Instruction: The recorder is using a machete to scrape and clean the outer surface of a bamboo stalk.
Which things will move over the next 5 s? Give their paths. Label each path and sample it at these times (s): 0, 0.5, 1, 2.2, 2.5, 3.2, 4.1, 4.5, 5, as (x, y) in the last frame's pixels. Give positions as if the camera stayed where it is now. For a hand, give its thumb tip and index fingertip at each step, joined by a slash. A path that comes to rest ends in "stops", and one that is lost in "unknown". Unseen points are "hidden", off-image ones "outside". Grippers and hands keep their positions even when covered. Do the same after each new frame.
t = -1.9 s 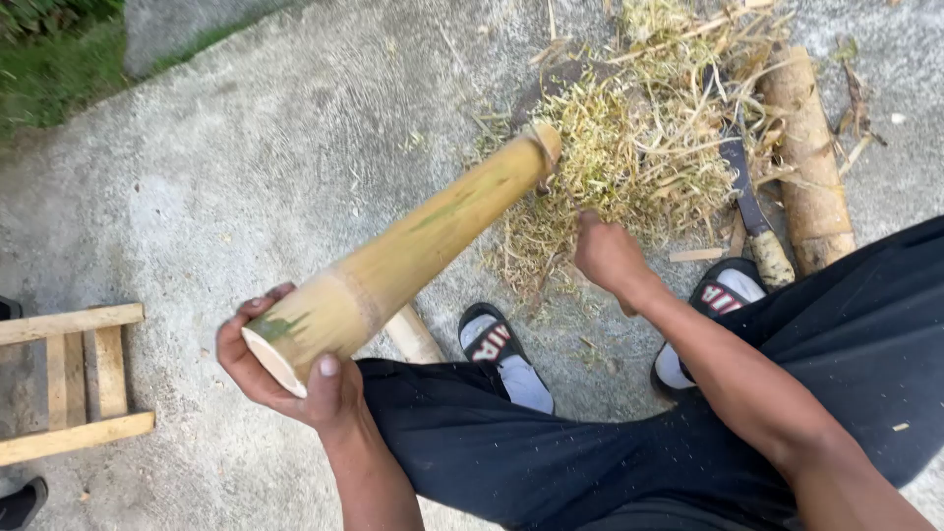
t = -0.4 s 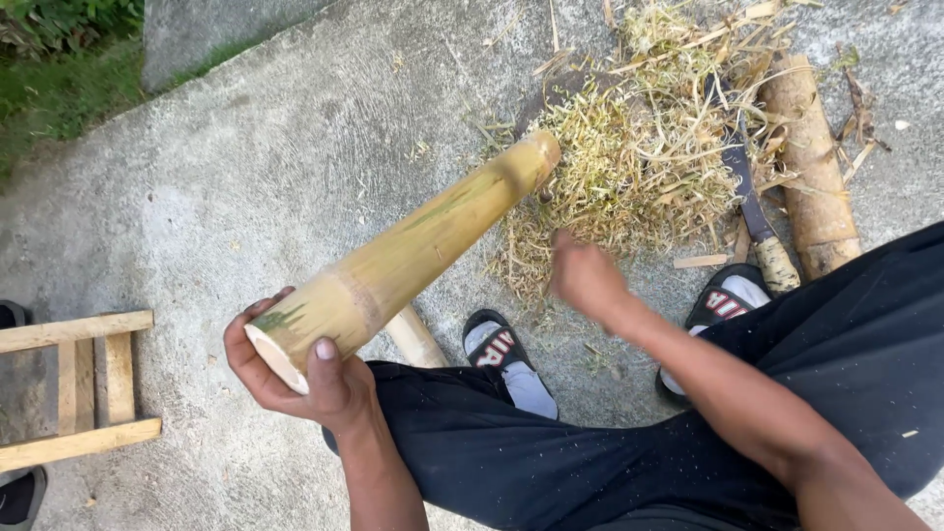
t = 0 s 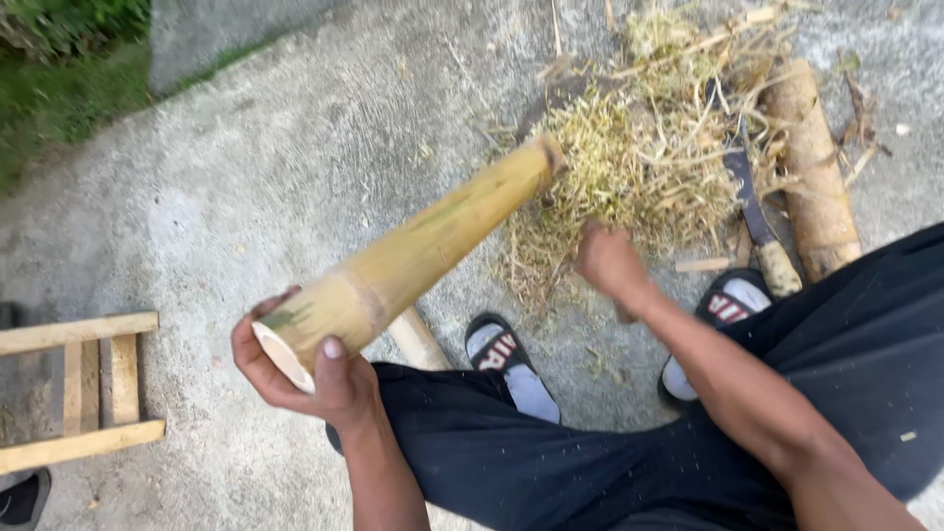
pale scraped bamboo tube: (413, 261) (406, 265) (410, 262) (303, 216) (214, 300) (220, 394) (390, 457) (487, 514) (497, 504)
small knife with brown handle: (581, 211) (559, 217) (561, 216) (591, 213) (591, 213) (592, 218) (620, 191) (547, 244) (716, 174)
pile of bamboo shavings: (631, 158) (631, 158) (631, 158) (631, 158) (631, 158) (631, 158) (615, 169) (628, 227) (634, 220)
left hand: (325, 338)/(248, 317) (320, 344)/(239, 325) (328, 335)/(221, 341) (436, 170)/(369, 164) (259, 280)/(188, 253) (212, 396)/(114, 392) (419, 445)/(390, 464) (439, 451)/(419, 464) (462, 441)/(443, 450)
right hand: (578, 249)/(591, 237) (577, 254)/(572, 241) (571, 253)/(571, 245) (593, 242)/(592, 231) (589, 210)/(603, 191) (595, 232)/(613, 201) (620, 214)/(622, 214) (572, 250)/(573, 244) (694, 185)/(702, 186)

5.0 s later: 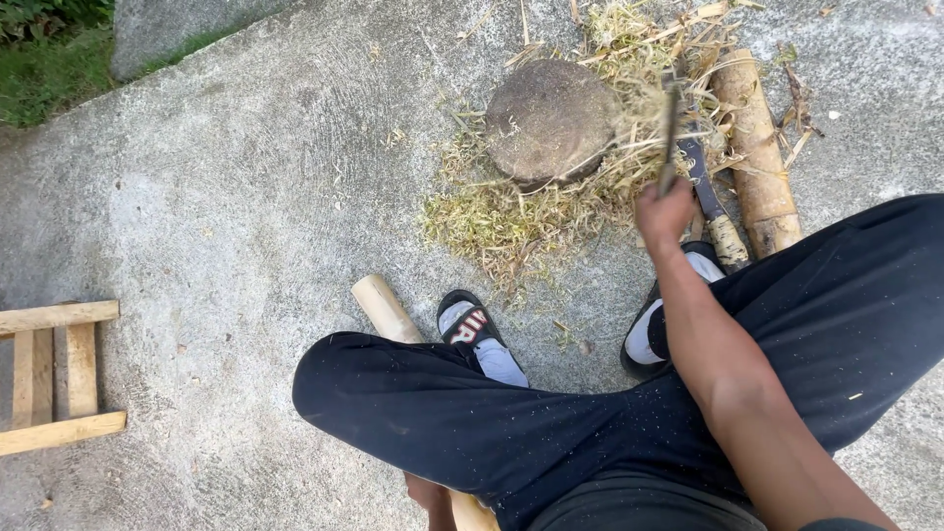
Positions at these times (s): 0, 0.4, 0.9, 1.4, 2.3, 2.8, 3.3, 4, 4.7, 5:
pale scraped bamboo tube: (469, 510) (470, 518) (464, 506) (468, 514) (335, 312) stops
small knife with brown handle: (668, 155) (628, 145) (536, 205) (520, 210) stops
green and brown unscraped bamboo tube: (757, 150) (757, 150) (757, 150) (757, 150) (769, 92) (566, 95) (430, 125) (341, 161) (359, 155) (355, 164)
large machete with wrapped handle: (701, 180) (701, 180) (701, 180) (701, 180) (701, 180) (701, 180) (701, 180) (691, 163) (722, 83) (667, 60)
pile of bamboo shavings: (597, 195) (591, 197) (600, 143) stops
left hand: (434, 444)/(414, 455) (431, 442)/(423, 439) (402, 462)/(403, 451) (337, 434)/(348, 418) (370, 230)/(345, 205) (514, 287)/(509, 210) (357, 207)/(328, 187) (189, 205)/(168, 194) (343, 183)/(273, 121) (334, 153)/(284, 125)
right hand: (652, 182)/(660, 183) (614, 198)/(637, 177) (565, 247)/(555, 221) (687, 148)/(715, 122) (748, 111)/(826, 72) (581, 83)/(596, 85) (533, 128)/(516, 124) (671, 213)/(727, 173) (708, 97)/(713, 95) (653, 76)/(682, 28)

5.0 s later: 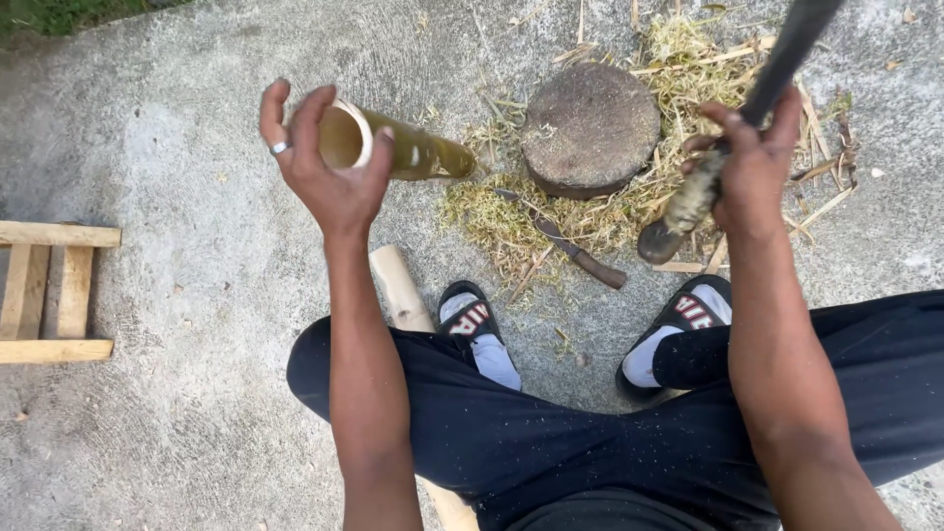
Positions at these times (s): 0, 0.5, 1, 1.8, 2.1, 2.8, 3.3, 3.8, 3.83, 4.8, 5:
green and brown unscraped bamboo tube: (401, 149) (418, 164) (427, 167) (444, 170) (438, 173) (442, 171) (437, 173) (442, 178) (435, 161) (438, 170) (441, 171)
large machete with wrapped handle: (758, 97) (644, 121) (593, 116) (477, 159) (470, 137) (490, 131) (476, 143) (488, 159) (477, 141) (559, 117) (487, 159)
left hand: (377, 131)/(331, 92) (379, 139)/(330, 114) (381, 130)/(324, 128) (444, 199)/(380, 147) (447, 200)/(384, 145) (448, 200)/(380, 146) (443, 198)/(377, 144) (445, 204)/(384, 153) (443, 201)/(380, 151) stops
right hand: (731, 109)/(775, 63) (623, 160)/(623, 131) (594, 172)/(583, 150) (529, 231)/(529, 216) (522, 220)/(521, 203) (520, 208)/(517, 202) (523, 207)/(526, 213) (531, 221)/(538, 216) (530, 223)/(537, 220) (534, 202)/(530, 208) (537, 224)/(543, 222)

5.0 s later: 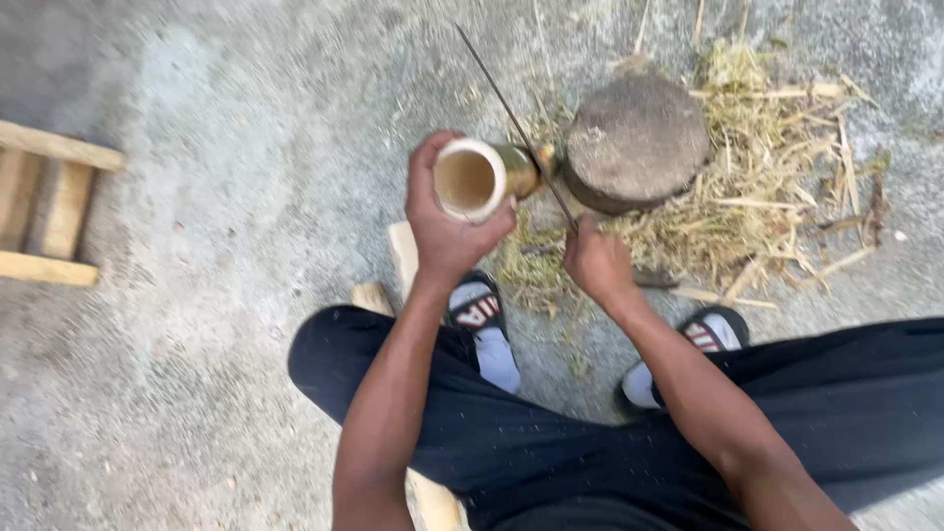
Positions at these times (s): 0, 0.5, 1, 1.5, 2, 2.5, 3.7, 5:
large machete with wrapped handle: (537, 162) (705, 153) (582, 138) (543, 141) (580, 198) (529, 170) (547, 149) (540, 145)
left hand: (507, 201)/(452, 137) (506, 200)/(451, 141) (504, 205)/(448, 144) (498, 205)/(448, 143) (474, 198)/(419, 145) (500, 224)/(452, 161) stops
right hand: (573, 235)/(578, 234) (589, 239)/(588, 242) (579, 228)/(576, 234) (572, 220)/(573, 233) (597, 249)/(604, 255) (563, 229)/(566, 237) (573, 229)/(575, 230) (571, 224)/(575, 236)

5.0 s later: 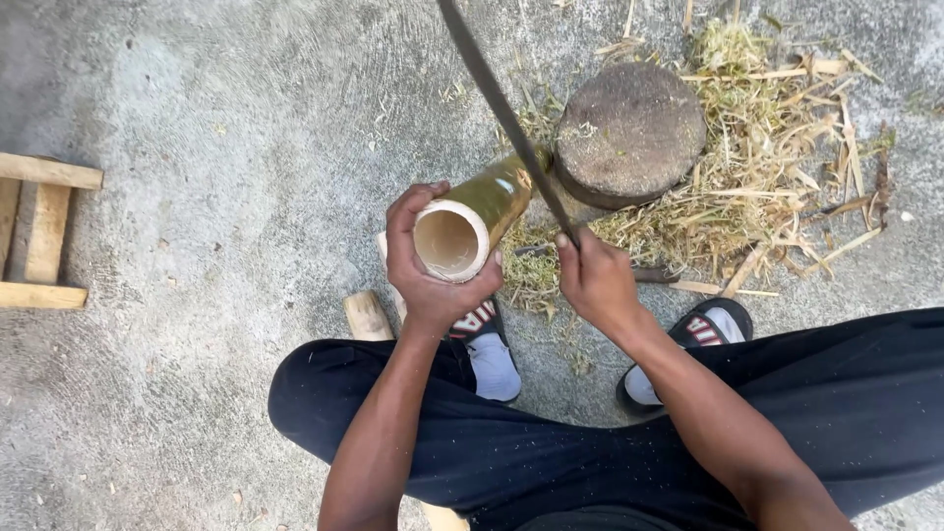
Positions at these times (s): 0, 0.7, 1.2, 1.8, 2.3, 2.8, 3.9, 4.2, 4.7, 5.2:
large machete with wrapped handle: (527, 155) (543, 206) (522, 186) (518, 181) (524, 167) (556, 168) (517, 180) (508, 175) (512, 183) (527, 190)
left hand: (492, 251)/(430, 191) (495, 253)/(433, 194) (491, 251)/(430, 193) (491, 249)/(430, 193) (487, 257)/(426, 198) (480, 247)/(424, 188) (490, 279)/(472, 212) (481, 282)/(467, 215) (482, 278)/(464, 213) (471, 281)/(449, 217)
right hand: (562, 237)/(567, 249) (559, 239)/(565, 251) (563, 246)/(565, 247) (559, 245)/(564, 253) (561, 251)/(563, 258) (576, 243)/(585, 259) (562, 249)/(549, 268) (558, 246)/(549, 269) (558, 247)/(548, 268) (557, 237)/(549, 258)

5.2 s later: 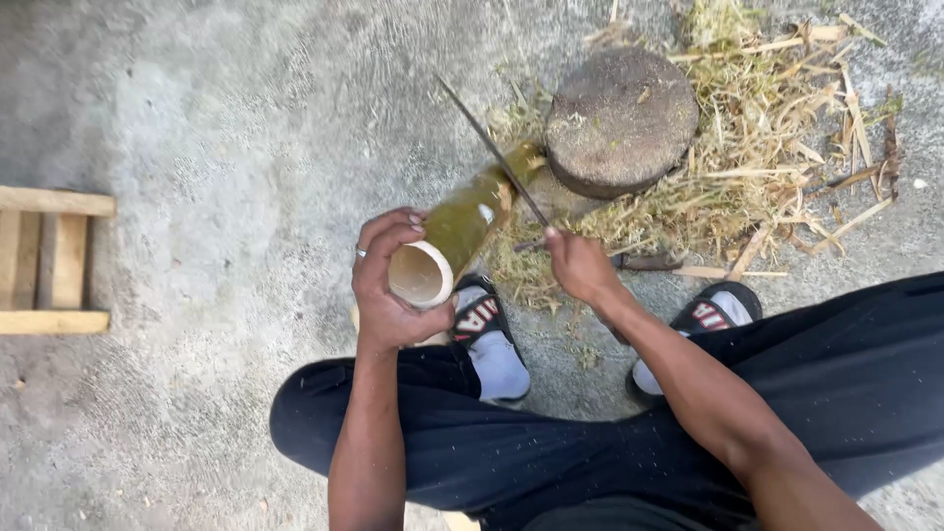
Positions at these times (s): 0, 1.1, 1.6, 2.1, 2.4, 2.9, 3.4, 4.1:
green and brown unscraped bamboo tube: (466, 221) (460, 213) (457, 216) (463, 219) (444, 235) (448, 234) (433, 229) (454, 227)
large machete with wrapped handle: (516, 183) (486, 194) (509, 178) (536, 177) (543, 161) (529, 166) (527, 218) (449, 225)
left hand: (453, 292)/(422, 231) (443, 281)/(396, 228) (442, 280)/(395, 224) (448, 283)/(406, 226) (405, 321)/(331, 250) (371, 346)/(272, 282) (383, 296)/(315, 260) (406, 290)/(349, 227)
right hand: (550, 231)/(546, 250) (527, 235)/(536, 251) (540, 231)/(547, 255) (563, 214)/(575, 253) (572, 218)/(581, 244) (577, 211)/(583, 242) (543, 226)/(550, 268) (514, 275)/(527, 293)

